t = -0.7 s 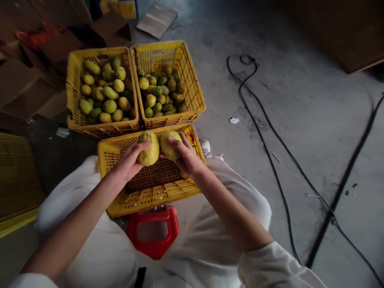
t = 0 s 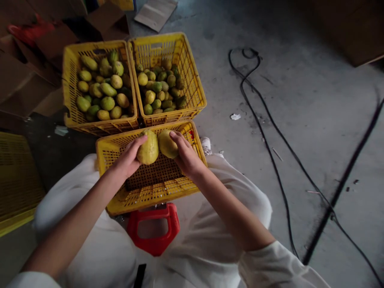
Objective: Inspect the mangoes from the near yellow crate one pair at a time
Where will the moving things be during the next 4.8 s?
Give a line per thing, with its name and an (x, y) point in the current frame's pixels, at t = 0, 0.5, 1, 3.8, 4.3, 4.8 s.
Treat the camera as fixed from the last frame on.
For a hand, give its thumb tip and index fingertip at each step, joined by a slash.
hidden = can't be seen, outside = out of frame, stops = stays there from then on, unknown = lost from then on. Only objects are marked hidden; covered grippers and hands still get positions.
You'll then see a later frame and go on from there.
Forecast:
left hand: (149, 133)/(150, 134) (142, 132)/(145, 133) (147, 132)/(148, 133) (141, 134)/(145, 130) (141, 131)/(146, 127) (143, 137)/(146, 129)
right hand: (168, 129)/(164, 132) (155, 145)/(164, 133) (160, 138)/(163, 132) unknown

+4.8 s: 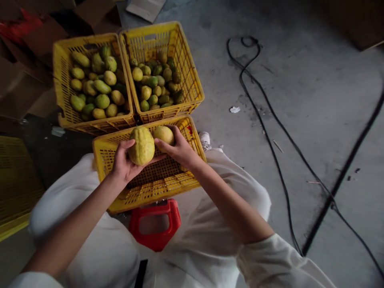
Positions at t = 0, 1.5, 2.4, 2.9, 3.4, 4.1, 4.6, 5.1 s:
green-yellow mango: (164, 138) (163, 141) (162, 140) (161, 140) (160, 143) (165, 143) (163, 145) (165, 148)
left hand: (138, 136)/(141, 126) (137, 134)/(142, 134) (142, 135)/(143, 136) (152, 140)/(146, 139) (151, 140)/(144, 140) (149, 142)/(144, 141) stops
right hand: (151, 140)/(160, 127) (158, 127)/(161, 131) unknown

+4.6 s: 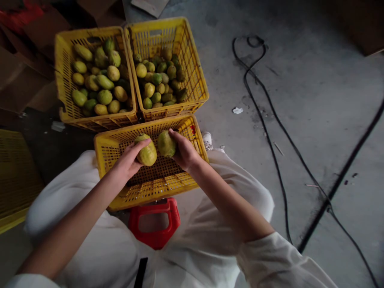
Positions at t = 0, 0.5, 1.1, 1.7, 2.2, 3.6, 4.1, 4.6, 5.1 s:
green-yellow mango: (167, 143) (169, 146) (167, 145) (164, 144) (165, 143) (163, 140) (164, 142) (169, 140) (175, 138)
left hand: (153, 139)/(146, 138) (151, 139)/(146, 138) (152, 141)/(149, 140) (153, 139)/(149, 137) (151, 138)/(148, 132) (145, 130)/(146, 132) (148, 134)/(148, 133) (141, 127)/(142, 128) (143, 128)/(142, 132)
right hand: (165, 123)/(162, 130) (161, 125)/(159, 133) (161, 126)/(162, 130) (165, 125)/(157, 131) (152, 141)/(159, 132) (167, 126)/(160, 126) (155, 131)/(161, 130) unknown

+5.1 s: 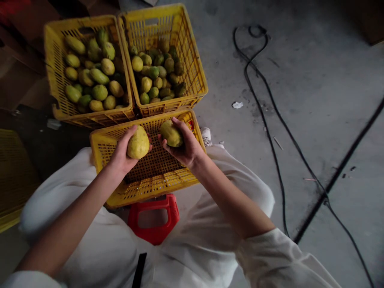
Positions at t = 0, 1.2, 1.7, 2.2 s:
green-yellow mango: (172, 134) (178, 131) (181, 131) (178, 133)
left hand: (138, 124)/(138, 128) (129, 123)/(143, 115) (123, 122)/(133, 117) (132, 125)/(134, 123)
right hand: (170, 117)/(169, 123) (180, 115)/(177, 117) (186, 113)/(179, 113) (178, 114)/(177, 121)

